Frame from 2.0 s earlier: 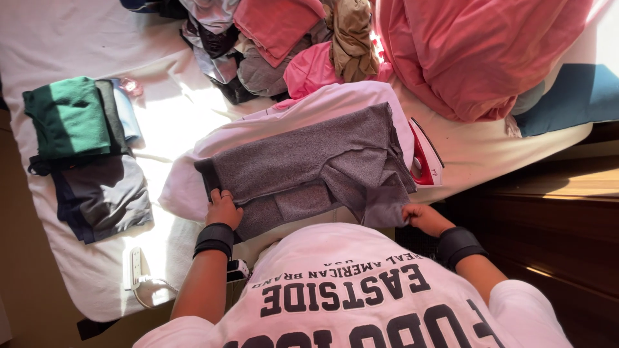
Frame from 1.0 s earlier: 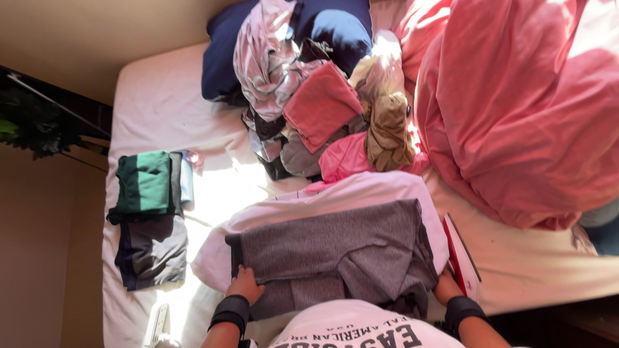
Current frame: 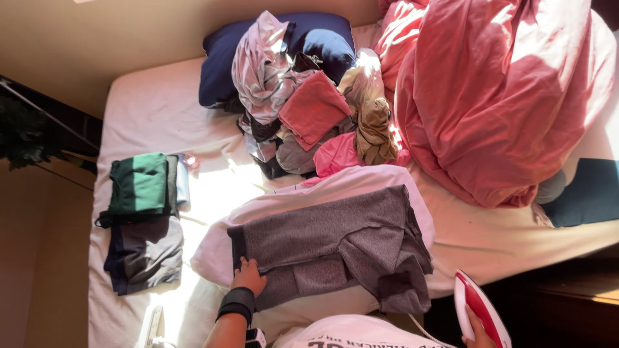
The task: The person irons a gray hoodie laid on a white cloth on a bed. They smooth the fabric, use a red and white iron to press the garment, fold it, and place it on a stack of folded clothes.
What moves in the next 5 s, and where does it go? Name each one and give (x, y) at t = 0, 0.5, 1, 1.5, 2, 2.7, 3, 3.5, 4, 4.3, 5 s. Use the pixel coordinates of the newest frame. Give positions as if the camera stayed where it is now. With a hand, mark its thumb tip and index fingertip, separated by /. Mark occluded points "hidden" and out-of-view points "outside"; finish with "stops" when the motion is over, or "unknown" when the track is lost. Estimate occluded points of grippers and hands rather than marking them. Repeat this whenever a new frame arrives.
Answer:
red and white iron: (481, 311) (493, 324) (307, 234) (268, 220) (327, 209) (370, 195) (358, 206) (361, 200) (355, 200) (337, 217) (297, 229)
left hand: (264, 278)/(254, 261) (262, 261)/(251, 251) (261, 269)/(259, 243) (256, 269)/(259, 247) (256, 266)/(261, 245) (251, 266)/(257, 245) (250, 267)/(256, 245) (248, 266)/(254, 245) (249, 267)/(254, 245) (250, 269)/(254, 247) (254, 277)/(252, 252)
right hand: (464, 339)/(467, 307) outside/(506, 332) (326, 234)/(333, 225) (284, 226)/(295, 212) (341, 213)/(356, 212) (382, 193)/(393, 202) (372, 204)/(376, 212) (372, 195)/(379, 204) (365, 196)/(373, 203) (347, 223)/(353, 222) (306, 241)/(311, 232)

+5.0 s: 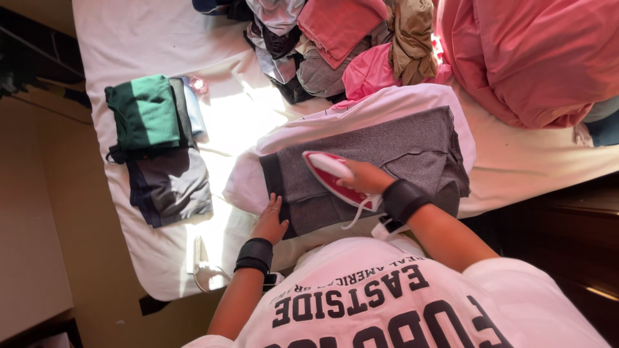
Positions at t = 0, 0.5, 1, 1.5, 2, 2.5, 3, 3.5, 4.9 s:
gray hoodie: (366, 166) (366, 166) (360, 174) (357, 178) (370, 184) (392, 188) (403, 194) (369, 183) (369, 178)
red and white iron: (339, 179) (473, 166) (470, 179) (457, 176) (459, 167) (457, 169) (457, 168) (449, 169) (500, 195)
left hand: (286, 221)/(278, 196) (360, 208)/(353, 206) (384, 197)/(368, 201) (375, 197)/(359, 195) (357, 260)/(349, 257) (327, 203)/(314, 200) (400, 150)/(392, 141) (324, 197)/(314, 195) (369, 185)/(360, 193)
right hand: (339, 184)/(343, 172) (476, 179)/(478, 170) (479, 193)/(480, 183) (459, 179)/(456, 167) (456, 172)/(458, 153) (456, 173)/(461, 155) (458, 173)/(464, 155) (456, 172)/(460, 167) (508, 208)/(509, 196)

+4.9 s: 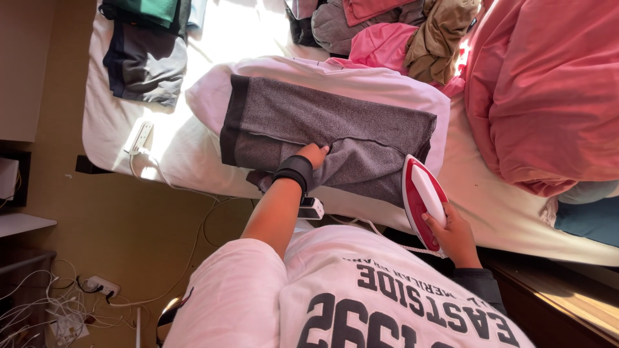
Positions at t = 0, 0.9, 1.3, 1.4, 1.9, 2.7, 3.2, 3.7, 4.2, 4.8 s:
gray hoodie: (329, 138) (321, 135) (313, 127) (309, 129) (308, 140) (306, 139) (305, 138) (312, 137) (322, 141) (335, 136)
red and white iron: (426, 203) (372, 173) (330, 160) (326, 157) (325, 155) (297, 176) (271, 184) (301, 183) (414, 165) (452, 200)
left hand: (328, 149)/(317, 153) (318, 133)/(312, 120) (288, 148)/(281, 139) (289, 149)/(276, 138) (251, 204)/(246, 194) (231, 200)/(227, 195) (231, 190)/(226, 185) (228, 191)/(229, 186) (267, 179)/(272, 167) (292, 68)/(311, 60)
right hand: (425, 216)/(432, 208) (376, 190)/(387, 173) (339, 171)/(347, 159) (335, 165)/(344, 154) (340, 162)/(347, 154) (316, 183)/(315, 167) (288, 192)/(288, 177) (318, 196)/(312, 177) (418, 181)/(424, 172) (453, 214)/(458, 210)

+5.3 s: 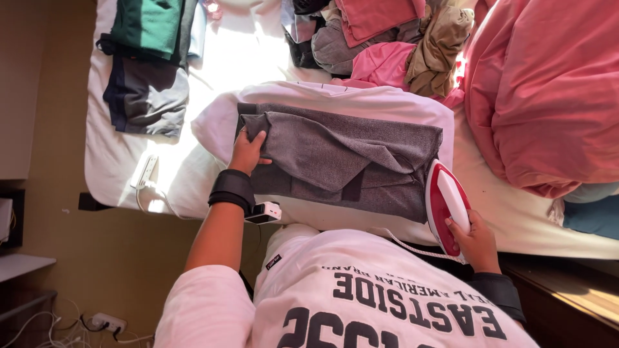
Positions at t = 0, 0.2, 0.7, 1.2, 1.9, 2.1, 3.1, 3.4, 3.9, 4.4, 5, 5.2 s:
gray hoodie: (337, 159) (340, 161) (344, 167) (347, 176) (351, 172) (351, 167) (349, 168) (355, 163) (355, 163) (355, 163) (358, 173) (359, 176)
red and white iron: (448, 208) (445, 211) (499, 226) (492, 207) stops
white ironing cloth: (327, 100) (327, 100) (327, 100) (327, 100) (327, 100) (327, 100) (343, 106) (339, 107) (344, 107) (352, 115) (355, 105) (355, 105)
left hand: (263, 131)/(258, 123) (263, 130)/(259, 121) (266, 151)/(259, 146) (264, 163)/(257, 161) (281, 142)/(280, 133) (278, 141)/(279, 131) (263, 168)/(247, 155) (273, 144)/(262, 131) (326, 116)/(318, 101) (296, 112)/(282, 99) (269, 169)/(249, 160) (266, 165)/(250, 162)
right hand: (449, 221)/(456, 214) (447, 224)/(454, 219) (476, 234)/(490, 228) (456, 217)/(472, 203) (408, 197)/(412, 160) (410, 188)/(410, 154) (391, 126)/(389, 112) (378, 121)/(369, 108) (374, 111)/(371, 89) (419, 131)/(420, 111) (429, 199)/(430, 185) (439, 185)/(440, 179)

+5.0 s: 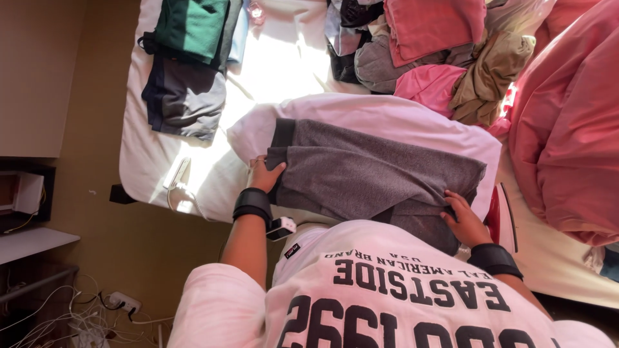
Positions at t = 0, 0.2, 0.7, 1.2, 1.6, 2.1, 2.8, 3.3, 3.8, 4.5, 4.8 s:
gray hoodie: (372, 179) (373, 182) (369, 173) (366, 177) (377, 161) (381, 156) (374, 157) (374, 157) (368, 158) stops
red and white iron: (501, 218) (501, 218) (501, 218) (501, 218) (501, 218) (501, 218) (501, 218) (501, 218) (501, 218) (501, 218) (497, 230)
white ironing cloth: (368, 114) (368, 114) (368, 114) (368, 114) (368, 114) (389, 100) (378, 102) (371, 96) stops
left hand: (285, 166)/(267, 156) (283, 162)/(268, 158) (284, 158)/(277, 155) (283, 154)/(275, 146) (291, 133)/(288, 126) (279, 151)/(269, 139) (264, 152)/(258, 151) (359, 195)/(374, 184) (363, 193)/(367, 190) (348, 189)/(348, 185) (301, 173)/(299, 161)
right hand: (442, 212)/(445, 198) (455, 199)/(457, 193) (445, 194)/(477, 189) (438, 189)/(464, 187) (467, 174)/(485, 159) (474, 216)/(481, 214) (442, 231)/(456, 220) (475, 221)/(479, 219) (433, 168)/(443, 163) (467, 192)/(475, 188) (464, 220)/(465, 222)

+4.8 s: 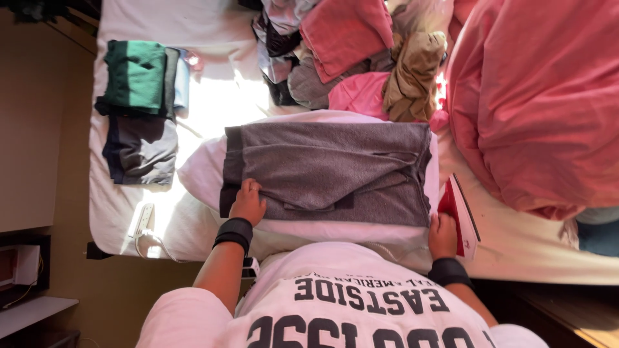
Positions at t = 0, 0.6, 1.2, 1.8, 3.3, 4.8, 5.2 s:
gray hoodie: (327, 172) (327, 172) (327, 172) (327, 172) (344, 160) (380, 168) (380, 168)
red and white iron: (458, 217) (447, 210) (403, 234) (177, 179) (431, 230) (441, 202) (447, 207)
left hand: (266, 200)/(262, 189) (246, 208)/(243, 187) (241, 210)/(240, 185) (251, 200)/(252, 179) (292, 155)/(286, 150) (351, 201)/(354, 163) (358, 174)/(331, 154)
right hand: (434, 213)/(436, 215) (433, 218)/(435, 207) (452, 241)/(472, 234) (278, 172)/(282, 150) (447, 219)/(461, 211) (400, 166)/(405, 145) (412, 176)/(420, 155)

